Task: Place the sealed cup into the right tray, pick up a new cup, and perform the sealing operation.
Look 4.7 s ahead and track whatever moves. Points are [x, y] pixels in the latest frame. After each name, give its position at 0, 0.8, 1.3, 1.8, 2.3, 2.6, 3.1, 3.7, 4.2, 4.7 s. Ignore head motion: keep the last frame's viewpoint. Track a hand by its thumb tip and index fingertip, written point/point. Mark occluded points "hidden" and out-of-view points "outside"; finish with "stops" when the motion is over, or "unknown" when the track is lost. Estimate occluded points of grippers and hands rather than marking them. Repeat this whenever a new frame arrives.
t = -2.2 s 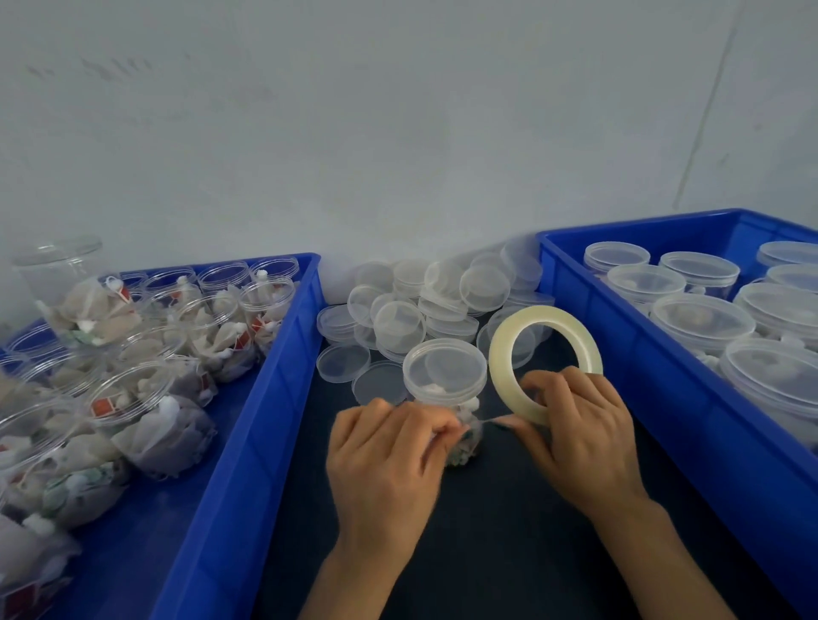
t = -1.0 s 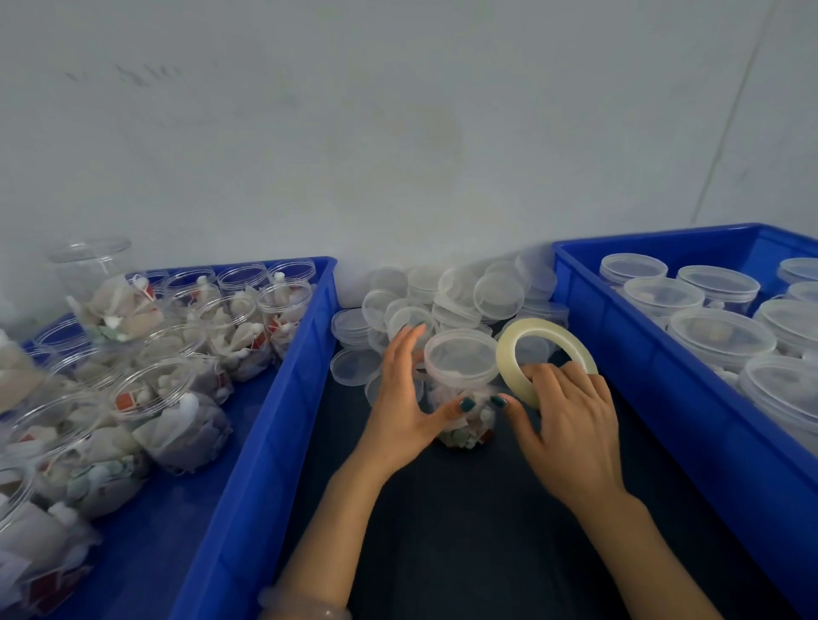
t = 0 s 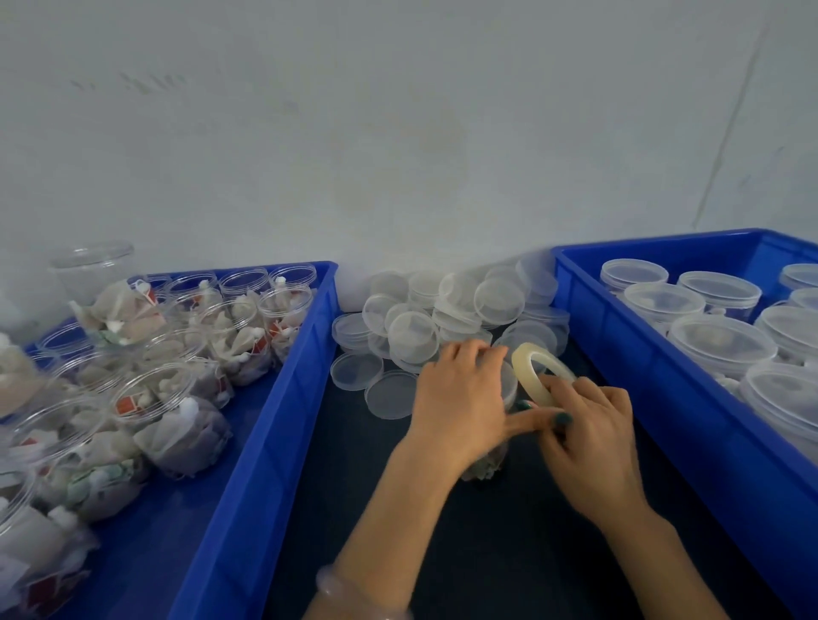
roll of clear tape: [544, 380] [553, 380] [549, 395] [549, 388] [553, 394] [548, 392] [540, 394] [544, 378] [530, 328] [547, 415]
lidded clear cup of sachets: [483, 422] [474, 431] [464, 427] [470, 438] [470, 443] [470, 446] [462, 440] [481, 454] [494, 475] [496, 465]
left hand: [565, 416]/[505, 342] [508, 438]/[500, 314] [501, 420]/[479, 340] [477, 445]/[499, 368] [515, 440]/[507, 375] [507, 449]/[501, 333] [483, 441]/[484, 363] [528, 438]/[504, 378] [537, 459]/[520, 399] [553, 446]/[526, 393]
right hand: [540, 412]/[531, 395] [530, 403]/[543, 416] [530, 420]/[547, 430] [513, 426]/[521, 416] [526, 411]/[549, 438] [520, 414]/[543, 428] [529, 413]/[540, 431] [541, 407]/[526, 414] [529, 346]/[532, 373] [520, 446]/[494, 418]

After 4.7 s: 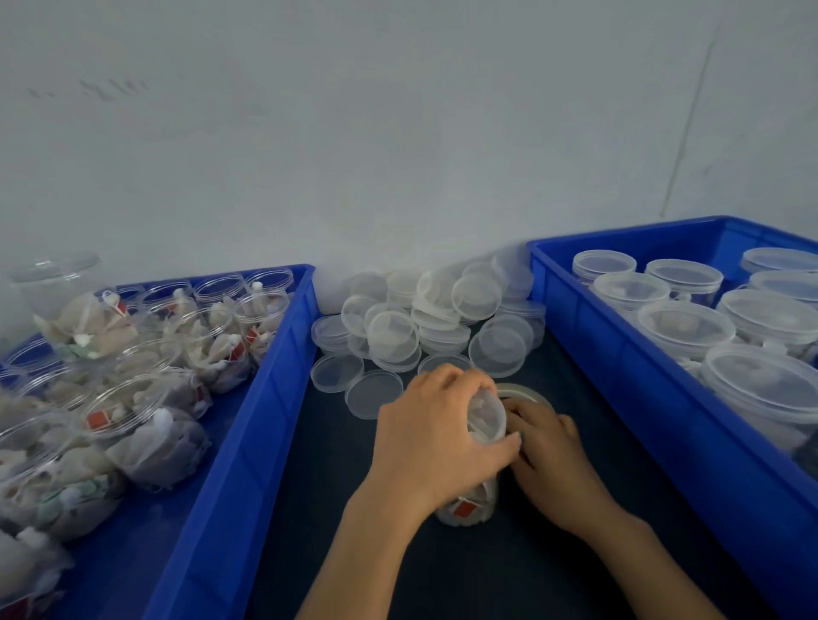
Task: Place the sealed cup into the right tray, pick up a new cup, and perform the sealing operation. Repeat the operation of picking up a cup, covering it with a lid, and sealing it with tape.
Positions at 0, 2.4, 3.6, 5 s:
lidded clear cup of sachets: [470, 458] [794, 391] hidden hidden
clear cup of sachets: [148, 432] [148, 432] [136, 436] [421, 407]
left hand: [523, 436]/[498, 386] [450, 454]/[465, 450] [146, 476]/[110, 394] [368, 388]/[370, 359]
right hand: [497, 438]/[471, 412] [688, 392]/[795, 398] [156, 481]/[164, 394] [387, 433]/[431, 362]

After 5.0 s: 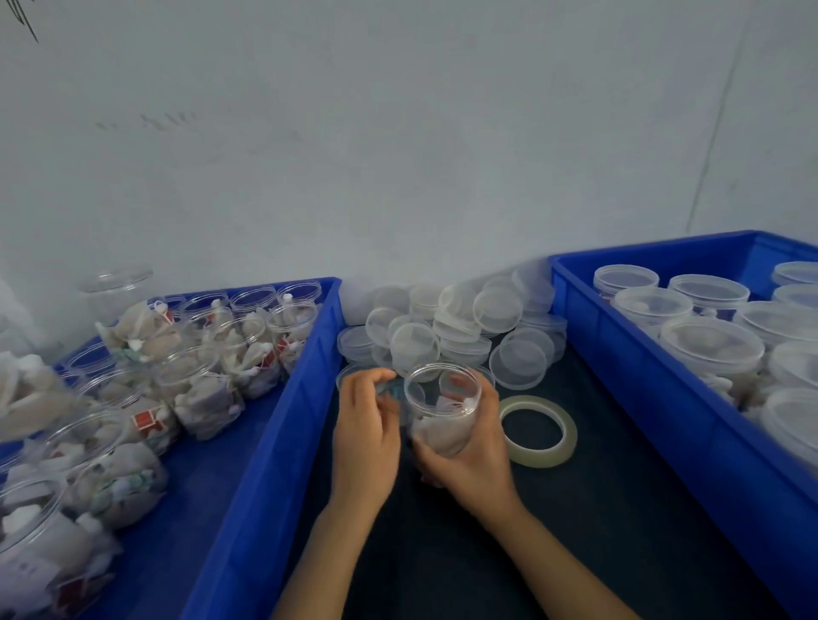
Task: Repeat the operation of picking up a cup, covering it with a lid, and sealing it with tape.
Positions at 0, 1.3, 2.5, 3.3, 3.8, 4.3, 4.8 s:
roll of clear tape: [534, 431] [534, 431] [534, 431] [534, 431] [534, 431] [536, 429] [527, 371]
clear cup of sachets: [442, 415] [456, 417] [463, 423] [464, 420] [467, 452] [465, 428] [464, 425]
translucent round lid: [394, 400] [450, 367] [444, 373] [442, 379] [450, 394] [470, 387] [467, 391]
left hand: [392, 396]/[395, 368] [423, 395]/[439, 387] [467, 371]/[452, 345] [456, 371]/[467, 344] [468, 376]/[479, 356] [495, 406]/[491, 368] [515, 394]/[492, 378]
right hand: [410, 439]/[453, 372] [435, 464]/[464, 383] [430, 462]/[461, 381] [434, 465]/[458, 378] [460, 456]/[443, 427] [538, 466]/[533, 440] [523, 409]/[527, 403]

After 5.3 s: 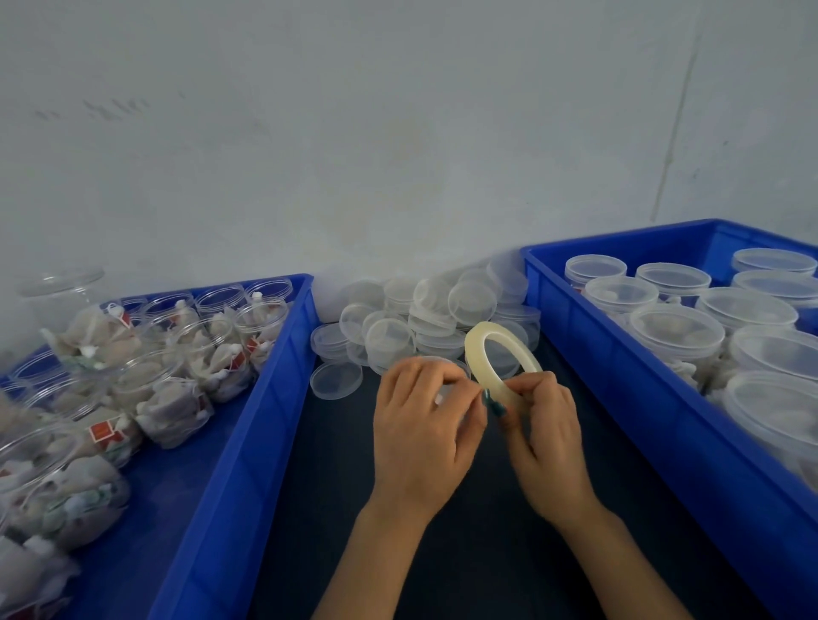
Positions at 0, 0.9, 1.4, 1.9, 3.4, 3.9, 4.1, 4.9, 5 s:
roll of clear tape: [504, 367] [502, 382] [517, 386] [511, 382] [510, 421] [522, 359] [512, 348] [517, 363] [524, 361]
left hand: [475, 386]/[469, 390] [445, 419]/[420, 424] [387, 436]/[371, 445] [407, 423]/[381, 416] [502, 420]/[453, 352] [480, 441]/[469, 356] [467, 439]/[465, 328] [475, 414]/[460, 311] [474, 407]/[441, 314]
right hand: [495, 407]/[499, 395] [490, 414]/[507, 412] [486, 402]/[525, 409] [480, 397]/[509, 399] [524, 411]/[519, 427] [512, 395]/[517, 401] [497, 387]/[505, 393] [504, 397]/[517, 406] [509, 394]/[521, 402]

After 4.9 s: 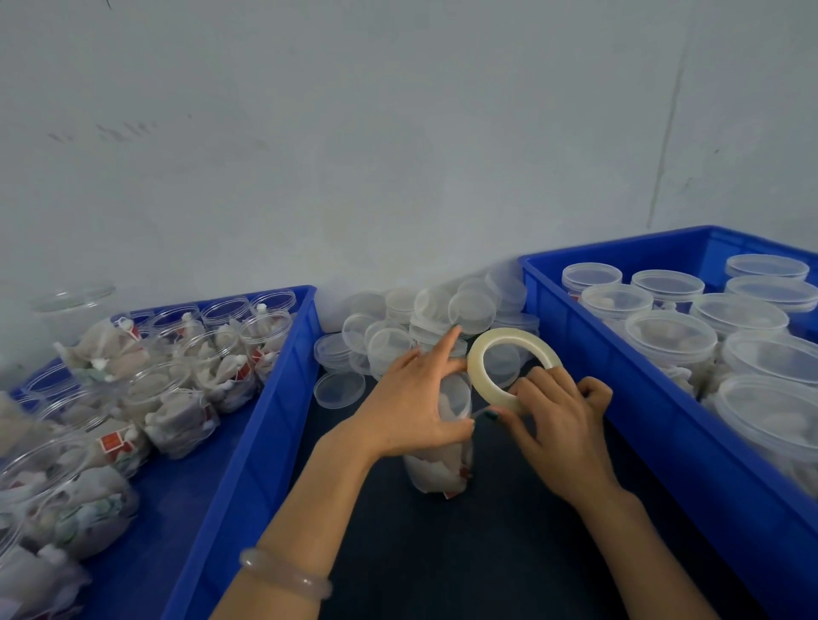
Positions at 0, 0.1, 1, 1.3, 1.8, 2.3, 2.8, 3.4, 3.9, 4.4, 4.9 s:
roll of clear tape: [514, 371] [521, 368] [508, 383] [508, 383] [502, 377] [502, 378] [510, 380] [503, 397] [497, 388] [506, 382] [501, 380]
clear cup of sachets: [438, 435] [437, 428] [447, 440] [442, 439] [441, 439] [442, 441] [434, 438] [438, 445] [432, 445] [437, 451] [438, 456]
translucent round lid: [440, 396] [435, 391] [446, 399] [441, 398] [437, 403] [439, 405] [431, 401] [436, 409] [429, 406] [436, 412] [439, 414]
left hand: [475, 421]/[459, 320] [474, 414]/[440, 323] [514, 426]/[468, 360] [484, 427]/[464, 352] [475, 444]/[431, 339] [481, 448]/[426, 354] [465, 435]/[443, 372] [444, 457]/[444, 369] [475, 432]/[452, 379] [460, 458]/[460, 380] [479, 438]/[468, 397]
right hand: [503, 404]/[515, 412] [508, 400]/[520, 409] [499, 426]/[496, 415] [500, 416]/[507, 416] [495, 406]/[495, 414] [492, 407]/[489, 407] [494, 406]/[514, 410] [474, 419]/[496, 420] [493, 415]/[492, 417] [478, 419]/[505, 416] [494, 410]/[488, 412]

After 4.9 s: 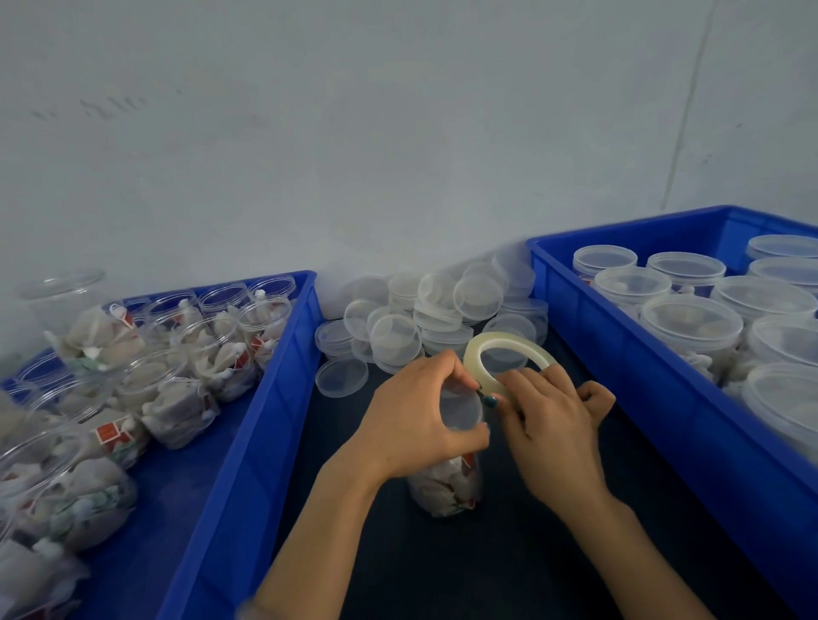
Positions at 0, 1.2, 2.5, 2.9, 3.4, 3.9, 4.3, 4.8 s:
roll of clear tape: [511, 368] [513, 318] [507, 414] stops
clear cup of sachets: [446, 449] [452, 453] [445, 452] [477, 435] [756, 311] [749, 308] [738, 303] [686, 317]
translucent round lid: [446, 405] [451, 406] [445, 416] [486, 382] outside [777, 246] [750, 258] [689, 284]
left hand: [489, 430]/[477, 387] [500, 445]/[476, 382] [411, 378]/[452, 390] [433, 408]/[449, 409] [434, 431]/[449, 429] stops
right hand: [503, 400]/[498, 401] [494, 332]/[493, 354] [417, 471]/[460, 373] [466, 429]/[516, 340] [806, 249]/outside [693, 261]/outside [678, 276]/[813, 237] [638, 324]/[677, 324]

